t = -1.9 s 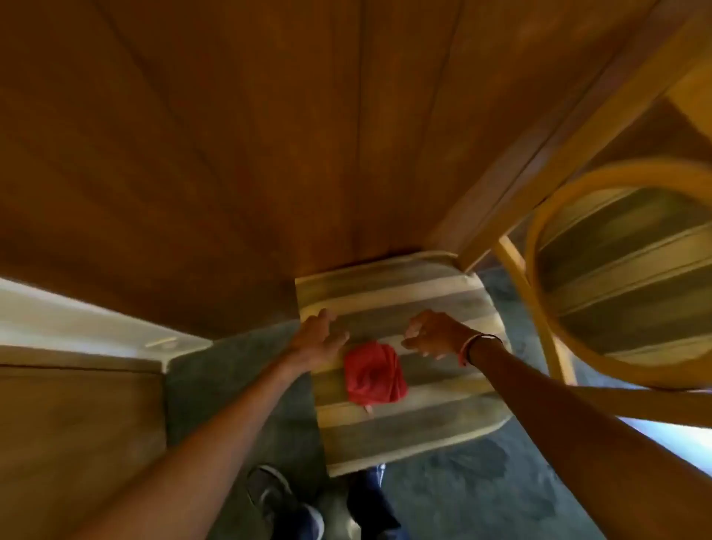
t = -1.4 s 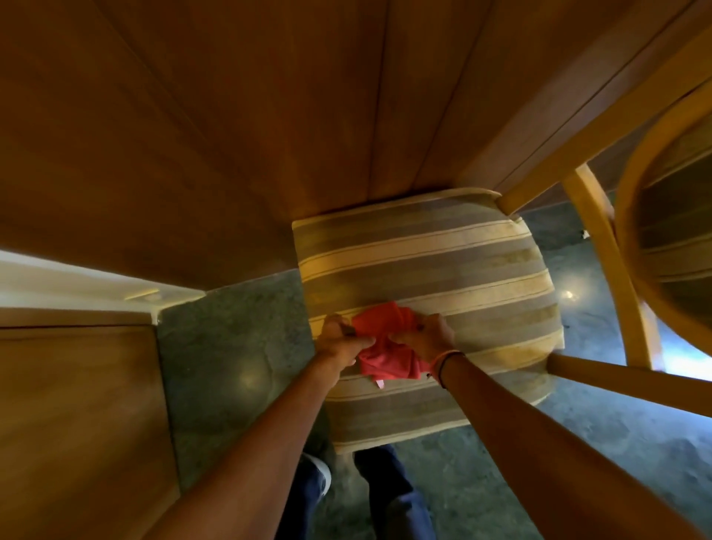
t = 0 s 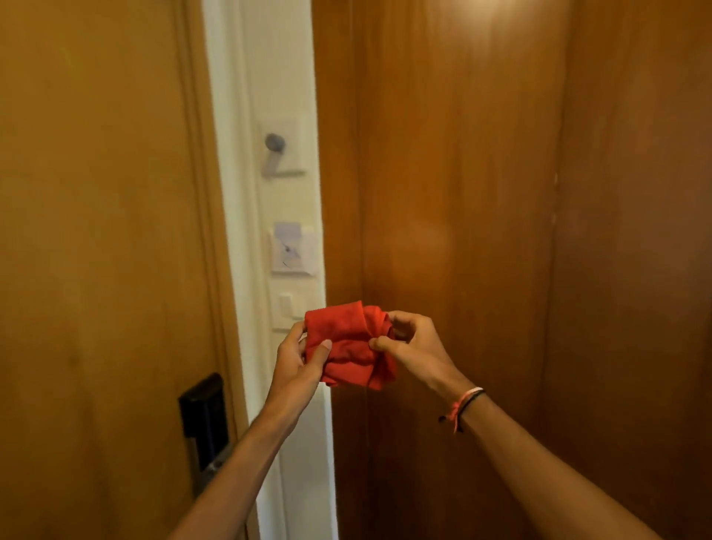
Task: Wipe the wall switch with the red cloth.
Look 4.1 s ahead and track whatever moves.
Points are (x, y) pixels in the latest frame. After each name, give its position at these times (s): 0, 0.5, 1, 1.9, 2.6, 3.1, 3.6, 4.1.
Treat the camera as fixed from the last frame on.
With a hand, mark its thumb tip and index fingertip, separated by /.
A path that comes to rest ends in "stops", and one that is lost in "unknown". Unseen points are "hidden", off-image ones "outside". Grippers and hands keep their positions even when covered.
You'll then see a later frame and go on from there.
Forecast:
red cloth: (349, 345) (289, 273) (295, 266) (293, 262) (286, 270) (283, 275) stops
left hand: (331, 337)/(328, 317) (283, 269)/(258, 254) (312, 272)/(288, 252) (312, 275)/(295, 249) (305, 281)/(290, 255) (305, 283)/(291, 257) (314, 286)/(300, 258) (313, 287)/(297, 261)
right hand: (378, 349)/(373, 336) (305, 265)/(315, 251) (424, 225)/(438, 187) (400, 240)/(423, 191) (393, 250)/(407, 201) (368, 262)/(378, 214) stops

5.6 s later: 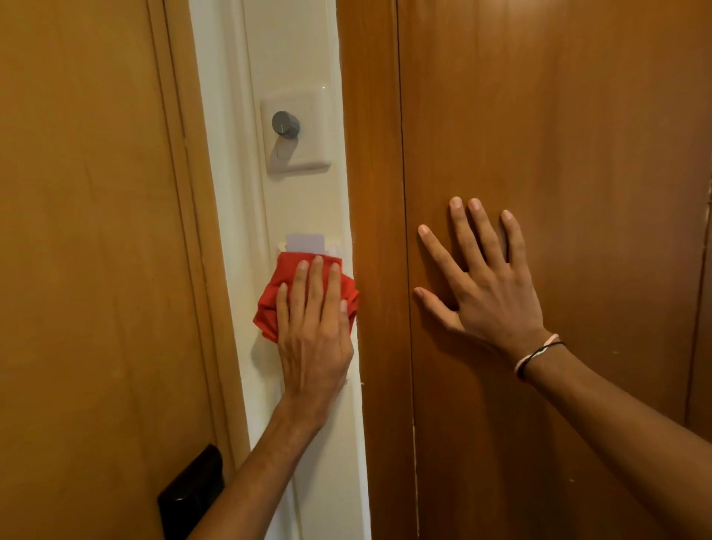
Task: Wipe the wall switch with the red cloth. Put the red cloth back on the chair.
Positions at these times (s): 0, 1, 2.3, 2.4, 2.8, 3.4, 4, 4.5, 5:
red cloth: (306, 296) (296, 287) (296, 284) (296, 293) (299, 322) (303, 338) (515, 444) outside outside
left hand: (341, 302)/(325, 271) (335, 314)/(324, 274) (337, 296)/(319, 263) (325, 292)/(307, 265) (330, 327)/(312, 295) (291, 316)/(270, 296) (502, 418)/(483, 390) outside outside
right hand: (419, 284)/(433, 219) (420, 284)/(434, 219) (421, 284)/(436, 218) (421, 285)/(436, 220) (422, 285)/(437, 218) (366, 326)/(379, 282) (523, 417)/(522, 415) outside outside

